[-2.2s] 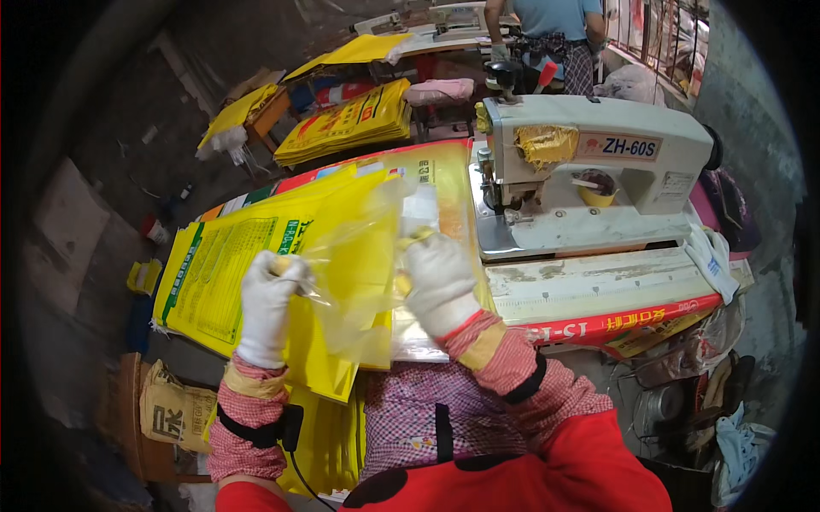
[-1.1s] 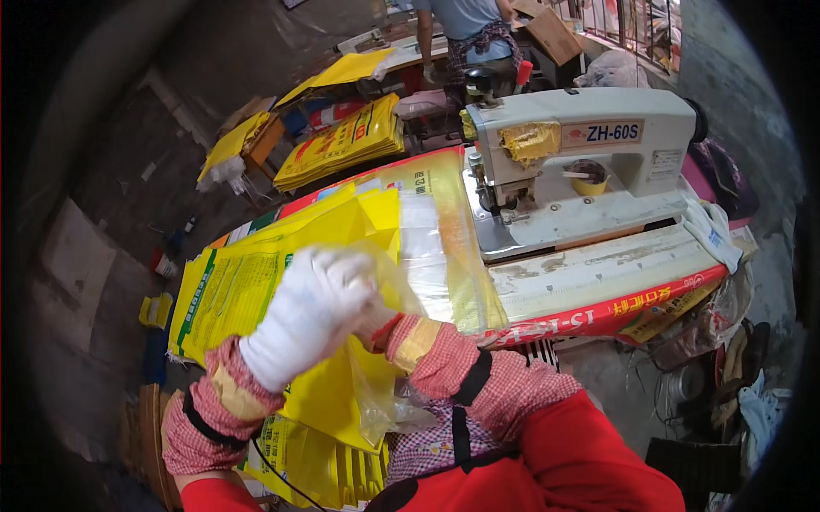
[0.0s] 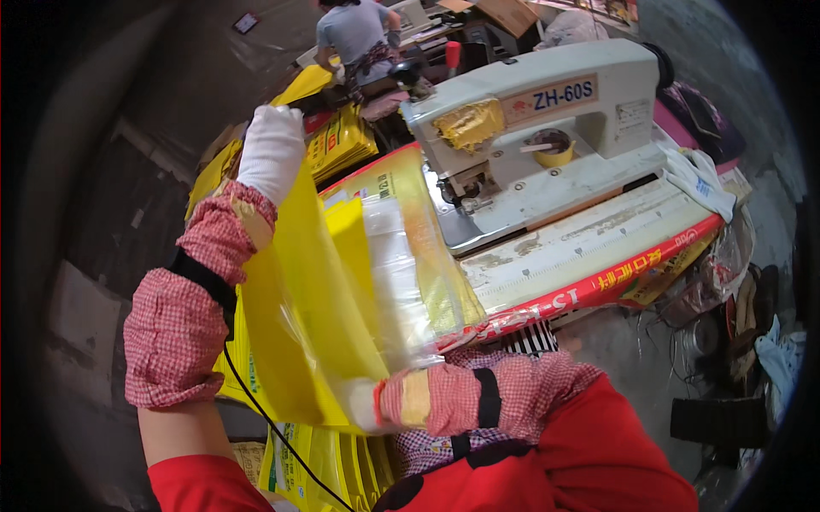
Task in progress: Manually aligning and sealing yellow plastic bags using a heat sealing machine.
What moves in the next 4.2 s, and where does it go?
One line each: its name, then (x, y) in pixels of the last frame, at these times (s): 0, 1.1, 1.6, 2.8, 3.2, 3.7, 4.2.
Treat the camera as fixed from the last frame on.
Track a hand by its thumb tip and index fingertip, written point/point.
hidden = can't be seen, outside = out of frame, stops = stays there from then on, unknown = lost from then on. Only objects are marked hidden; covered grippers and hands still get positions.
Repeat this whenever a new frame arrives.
yellow plastic bag with clear liner: (282, 307) (340, 313) (374, 335) (379, 298) (385, 271) (407, 206) (378, 247)
left hand: (292, 128)/(291, 122) (335, 129)/(327, 134) (409, 198)/(414, 191) (423, 167)/(421, 168) (421, 195)/(418, 189) (467, 348)/(466, 330) (424, 407)/(414, 396)
right hand: (356, 407)/(354, 398) (409, 296)/(416, 287) (480, 319)/(476, 315) (494, 289)/(491, 274) (463, 236)/(467, 236) (455, 245)/(448, 235) (436, 272)/(437, 270)

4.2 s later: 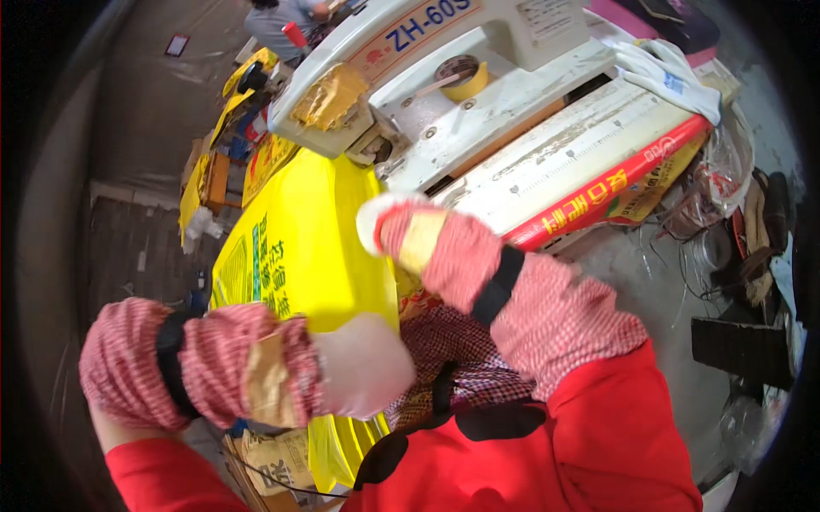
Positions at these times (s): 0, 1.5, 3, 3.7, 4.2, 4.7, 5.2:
yellow plastic bag with clear liner: (301, 243) (309, 199) (301, 203) (284, 230) (284, 238) (288, 239) (284, 226)
left hand: (362, 393)/(350, 385) (392, 342)/(387, 328) (354, 316)/(342, 297) (375, 258)/(374, 250) (385, 269)/(392, 241) (393, 270)/(407, 240) (421, 307)/(396, 295)
right hand: (383, 241)/(386, 237) (381, 239)/(367, 240) (392, 248)/(401, 239) (404, 268)/(407, 278) (404, 270)/(402, 277) (413, 208)/(403, 222) (419, 220)/(426, 227)

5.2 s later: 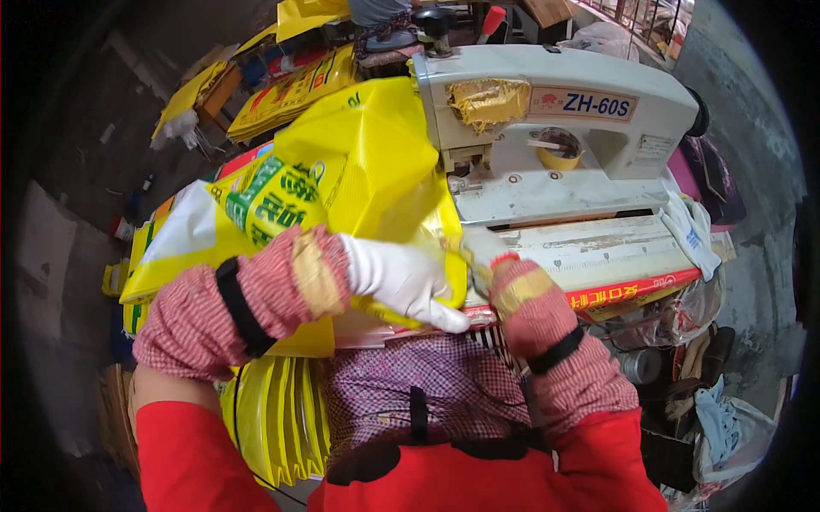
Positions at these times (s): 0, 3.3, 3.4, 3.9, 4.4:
yellow plastic bag with clear liner: (314, 186) (271, 248) (273, 259) (234, 264) (262, 234)
left hand: (466, 333)/(423, 311) (180, 295)/(182, 289) (181, 295)/(180, 292) (380, 204)/(373, 191) (440, 178)/(412, 192)
right hand: (441, 245)/(440, 253) (361, 395)/(350, 384) (357, 368)/(343, 356) (359, 314)/(353, 305) (305, 279)/(305, 274)

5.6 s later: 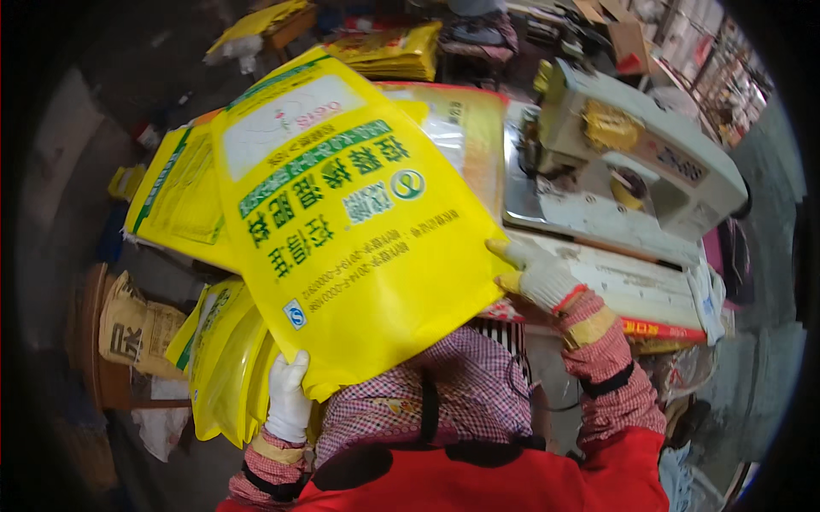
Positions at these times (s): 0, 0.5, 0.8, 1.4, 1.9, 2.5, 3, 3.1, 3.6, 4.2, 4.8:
yellow plastic bag with clear liner: (346, 218) (152, 252) (176, 344) (247, 338) (248, 341) (256, 387) stops
yellow plastic bag with clear liner: (186, 192) (186, 192) (186, 192) (186, 192) (186, 192) (186, 192) (302, 190) (300, 190) (280, 197) (337, 175) (295, 247)
left hand: (298, 348)/(314, 336) (131, 321)/(133, 311) (226, 433)/(229, 423) (317, 432)/(315, 428) (302, 432)/(288, 417) (426, 265)/(424, 251) (406, 275)/(411, 266) (410, 274)/(412, 261) (290, 153)/(285, 166) (260, 343)/(237, 335) (418, 183)/(440, 155)
right hand: (500, 278)/(497, 245) (306, 209)/(291, 206) (285, 298)/(262, 277) (324, 296)/(314, 280) (335, 299)/(327, 279) (409, 353)/(397, 331) (436, 241)/(431, 251) (426, 235)/(424, 244) (439, 227)/(448, 220) (426, 156)/(424, 148) (315, 209)/(322, 192)

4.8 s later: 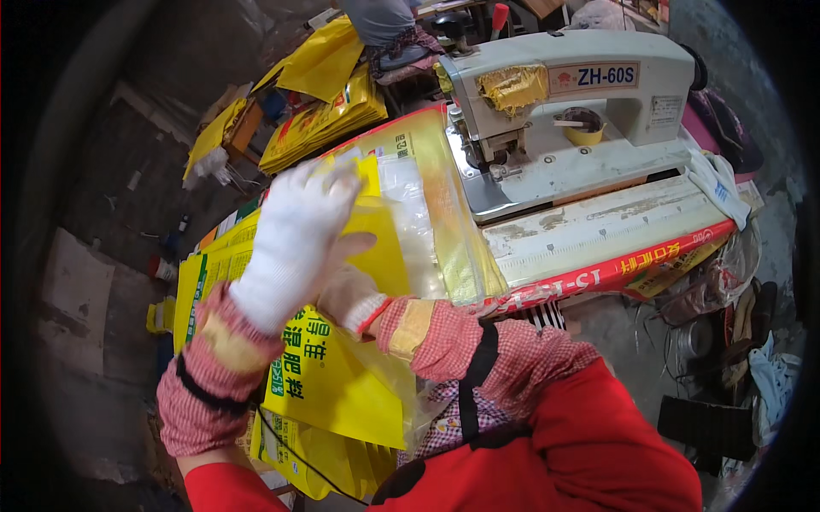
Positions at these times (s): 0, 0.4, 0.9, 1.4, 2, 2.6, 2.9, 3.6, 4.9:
yellow plastic bag with clear liner: (301, 326) (294, 326) (283, 279) (331, 265) (328, 274) (348, 305) (388, 313) (401, 308) (384, 222)
left hand: (356, 237)/(356, 209) (323, 245)/(336, 228) (285, 114)/(286, 107) (341, 77)/(333, 79) (362, 83)/(358, 78) (384, 111)/(383, 110) (430, 158)/(438, 150) (450, 158)/(461, 153) (429, 145)/(431, 137)
right hand: (306, 289)/(307, 273) (314, 338)/(339, 320) (328, 311)/(337, 325) (420, 330)/(412, 347) (430, 269)/(434, 244) (399, 270)/(395, 253) (520, 286)/(511, 285) (540, 300)/(536, 265) (488, 190)/(483, 188)

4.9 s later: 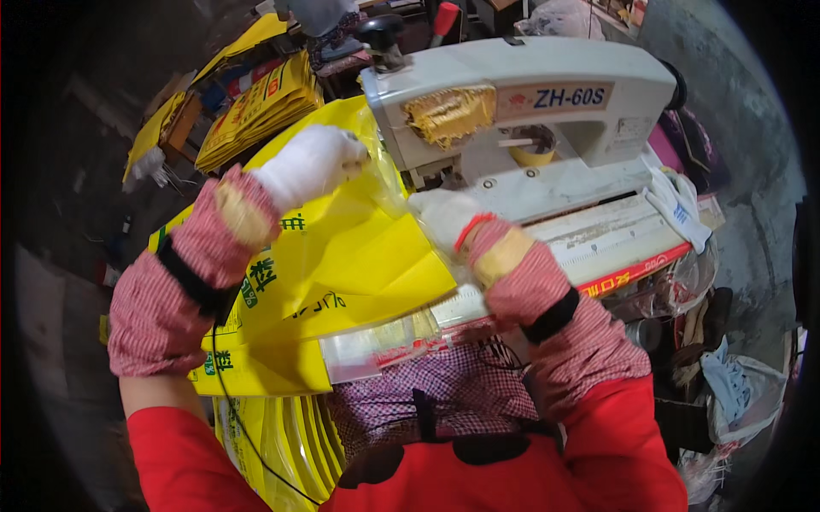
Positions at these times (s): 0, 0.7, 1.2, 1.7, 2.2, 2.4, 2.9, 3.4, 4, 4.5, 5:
yellow plastic bag with clear liner: (307, 250) (330, 228) (312, 239) (326, 239) (317, 191) (293, 215) (305, 202) (318, 237) (318, 191) (331, 185) (255, 169)
left hand: (347, 173)/(350, 163) (441, 292)/(429, 287) (333, 402)/(328, 393) (334, 438)/(335, 434) (331, 298)/(320, 290) (319, 376)/(307, 367) (372, 360)/(365, 346) (411, 393)/(413, 383) (404, 356)/(418, 347) (381, 345)/(355, 324) (374, 228)/(372, 226)
right hand: (415, 217)/(410, 213) (393, 227)/(394, 220) (387, 252)/(381, 239) (407, 252)/(419, 234) (405, 301)/(389, 292) (390, 282)/(382, 274) (333, 255)/(337, 246) (371, 219)/(352, 216) (389, 235)/(369, 234) (374, 276)/(375, 258) (401, 237)/(395, 230)

